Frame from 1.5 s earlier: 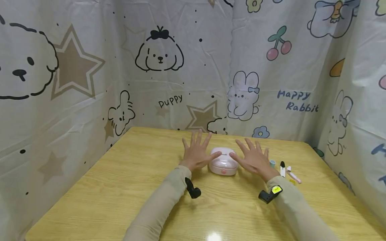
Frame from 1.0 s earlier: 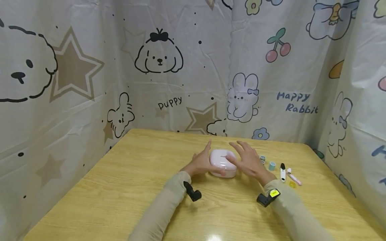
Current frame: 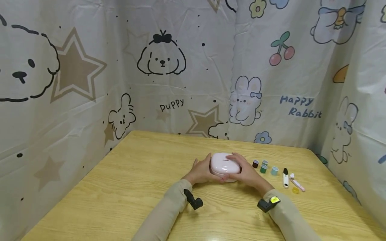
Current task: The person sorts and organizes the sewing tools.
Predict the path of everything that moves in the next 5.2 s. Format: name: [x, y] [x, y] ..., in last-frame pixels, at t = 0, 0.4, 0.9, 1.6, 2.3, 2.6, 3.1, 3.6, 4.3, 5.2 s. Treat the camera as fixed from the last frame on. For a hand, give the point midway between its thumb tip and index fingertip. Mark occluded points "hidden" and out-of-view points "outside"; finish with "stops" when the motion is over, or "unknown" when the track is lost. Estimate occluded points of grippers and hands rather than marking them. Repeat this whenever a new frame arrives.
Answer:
right hand: [224, 164] [225, 164] [225, 162] [226, 159] [228, 155] [229, 154] [229, 152] stops

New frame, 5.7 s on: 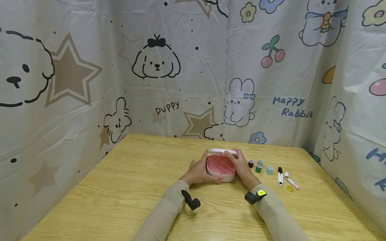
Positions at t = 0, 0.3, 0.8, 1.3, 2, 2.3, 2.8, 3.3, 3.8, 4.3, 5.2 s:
right hand: [226, 150] [227, 149] [227, 147] [227, 146] [227, 143] [226, 141] [227, 141] [231, 142] [232, 142] [231, 144] [230, 145]

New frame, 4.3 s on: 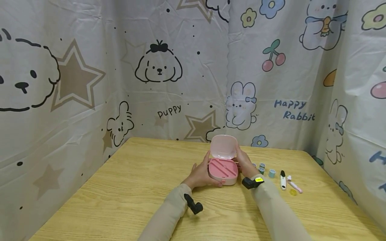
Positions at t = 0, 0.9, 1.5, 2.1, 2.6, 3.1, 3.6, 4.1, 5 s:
right hand: [233, 147] [232, 148] [231, 148] [232, 148] [234, 148] [234, 148] [227, 149] [219, 156] [217, 162]

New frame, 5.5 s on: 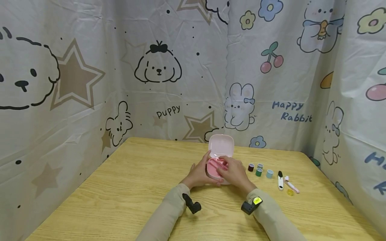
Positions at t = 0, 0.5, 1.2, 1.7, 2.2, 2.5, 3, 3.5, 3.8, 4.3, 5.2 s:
pink ridged insert tray: [219, 168] [219, 167] [220, 167] [221, 166] [222, 165] [223, 165] [225, 165] [226, 165] [227, 166] [229, 166] [233, 168]
right hand: [216, 162] [217, 160] [218, 159] [219, 158] [220, 158] [222, 158] [223, 158] [224, 159] [226, 159] [228, 160] [233, 162]

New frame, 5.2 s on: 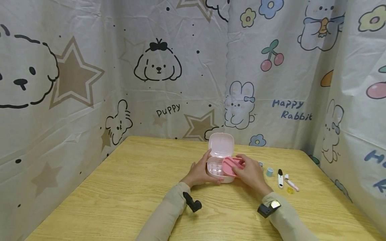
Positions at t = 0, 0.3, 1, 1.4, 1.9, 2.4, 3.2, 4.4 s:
pink ridged insert tray: [233, 167] [235, 167] [237, 167] [238, 168] [240, 169] [243, 170] [247, 172] [248, 177]
right hand: [233, 160] [234, 160] [237, 161] [237, 162] [239, 162] [242, 162] [246, 165] [247, 169]

